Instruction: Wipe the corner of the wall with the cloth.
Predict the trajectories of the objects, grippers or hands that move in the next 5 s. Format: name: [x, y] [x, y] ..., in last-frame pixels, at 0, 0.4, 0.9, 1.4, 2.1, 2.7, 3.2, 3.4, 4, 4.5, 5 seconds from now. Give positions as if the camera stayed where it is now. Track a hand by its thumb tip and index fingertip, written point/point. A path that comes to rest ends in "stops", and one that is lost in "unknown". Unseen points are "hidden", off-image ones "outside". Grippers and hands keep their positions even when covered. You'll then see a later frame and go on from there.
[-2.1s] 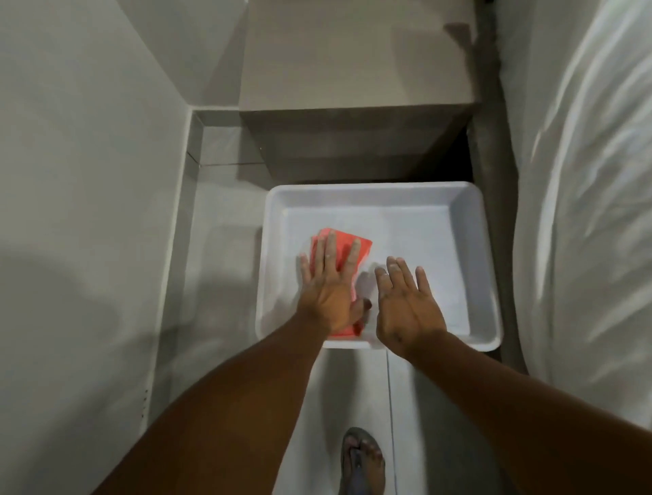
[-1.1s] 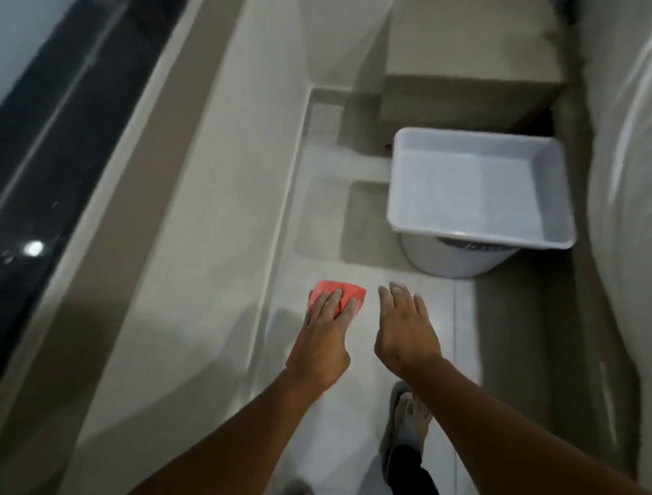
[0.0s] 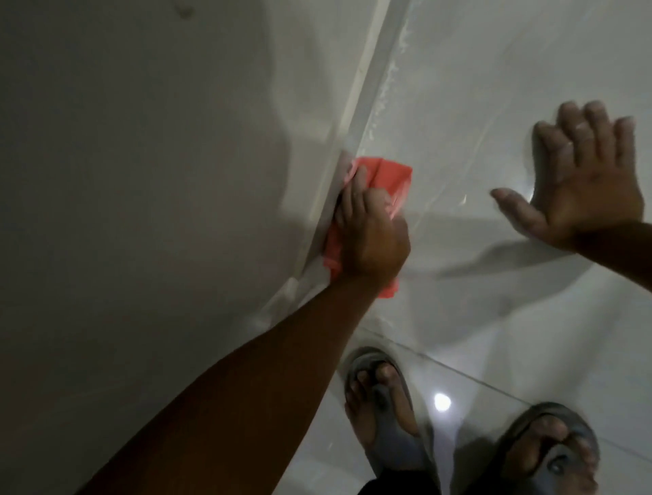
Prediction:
red cloth: [369, 225] [361, 235] [366, 250] [362, 236] [386, 171] [400, 135] [427, 58] outside [412, 105] [436, 51] [428, 60]
left hand: [399, 218]/[386, 210] [396, 225]/[355, 189] [400, 243]/[349, 206] [390, 246]/[352, 195] [412, 180]/[389, 132] [431, 135]/[401, 88] [446, 38]/[425, 3] outside [455, 95]/[434, 38] [471, 32]/outside [445, 41]/outside

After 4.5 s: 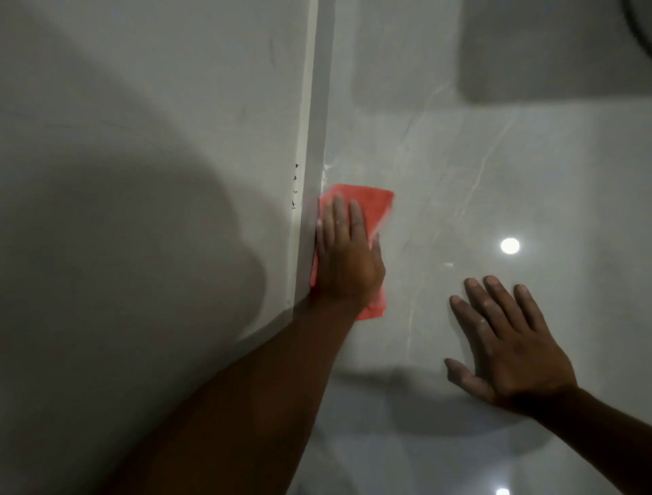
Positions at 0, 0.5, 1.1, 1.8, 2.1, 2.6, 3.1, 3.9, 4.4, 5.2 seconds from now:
red cloth: [351, 249] [347, 257] [350, 157] [343, 290] [375, 147] [344, 319] [354, 174] [347, 281] [350, 200] [357, 195]
left hand: [373, 237]/[351, 203] [355, 244]/[332, 209] [347, 152]/[334, 100] [371, 275]/[351, 239] [395, 135]/[394, 90] [373, 310]/[350, 272] [382, 155]/[362, 124] [370, 270]/[356, 233] [375, 185]/[355, 158] [379, 190]/[358, 159]

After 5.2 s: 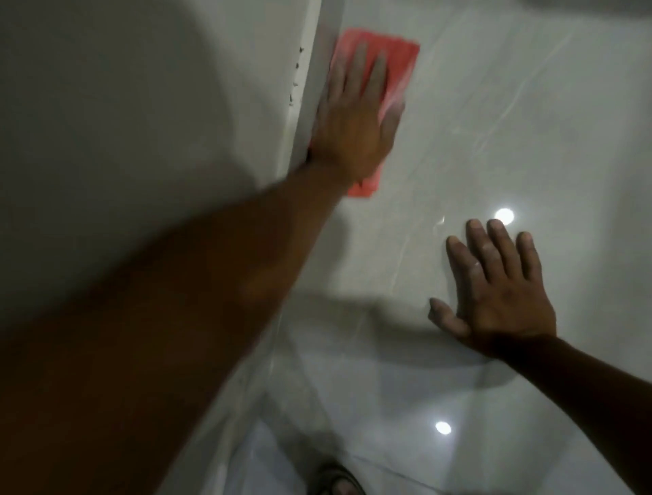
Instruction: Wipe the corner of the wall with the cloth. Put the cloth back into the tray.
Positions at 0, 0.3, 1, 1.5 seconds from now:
red cloth: [367, 108] [303, 373] [340, 316] hidden
left hand: [395, 103]/[375, 63] [335, 392]/[310, 347] [354, 337]/[376, 294] unknown

